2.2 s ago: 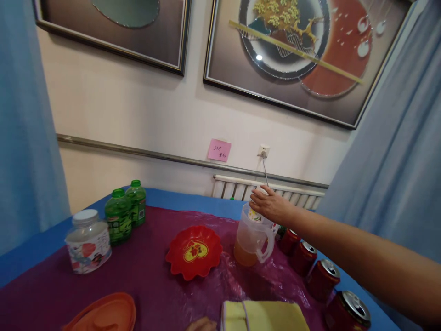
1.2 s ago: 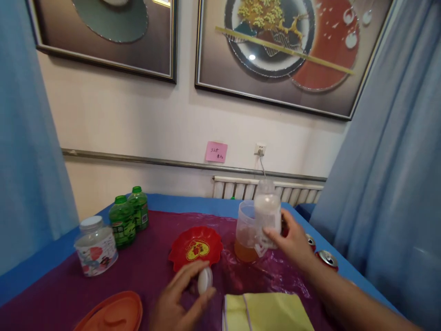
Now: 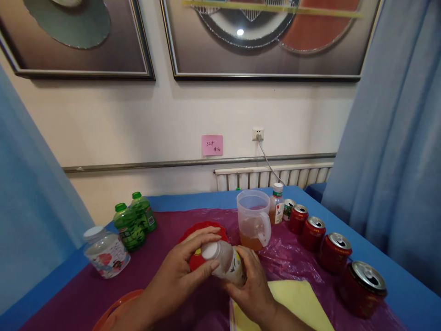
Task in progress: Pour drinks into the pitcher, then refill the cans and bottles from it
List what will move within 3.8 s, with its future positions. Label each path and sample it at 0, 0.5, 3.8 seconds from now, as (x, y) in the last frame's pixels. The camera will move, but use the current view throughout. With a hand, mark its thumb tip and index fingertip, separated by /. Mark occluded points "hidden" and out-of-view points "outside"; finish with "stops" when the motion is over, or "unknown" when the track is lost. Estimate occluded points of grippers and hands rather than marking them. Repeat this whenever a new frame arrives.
clear bottle with white and yellow label: (227, 263) (227, 261) (71, 288)
white bottle cap: (210, 250) (212, 243) (55, 261)
clear bottle with green neck band: (276, 207) (276, 207) (279, 264)
white bottle cap: (278, 187) (278, 187) (284, 215)
right hand: (229, 283)/(232, 251) (228, 285)/(231, 252) (280, 258)/(278, 237)

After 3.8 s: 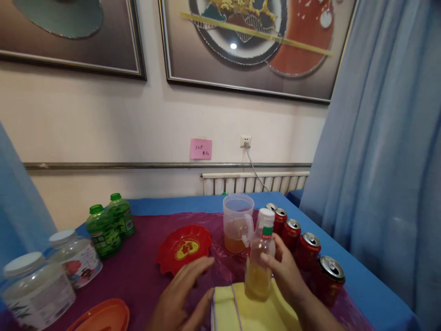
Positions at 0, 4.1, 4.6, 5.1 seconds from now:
clear bottle with green neck band: (260, 262) (226, 218) (201, 267) (203, 266)
white bottle cap: (266, 217) (168, 296) (177, 266) (184, 263)
right hand: (261, 256)/(261, 238) (227, 218)/(234, 192) (199, 278)/(206, 250) (198, 282)/(207, 251)

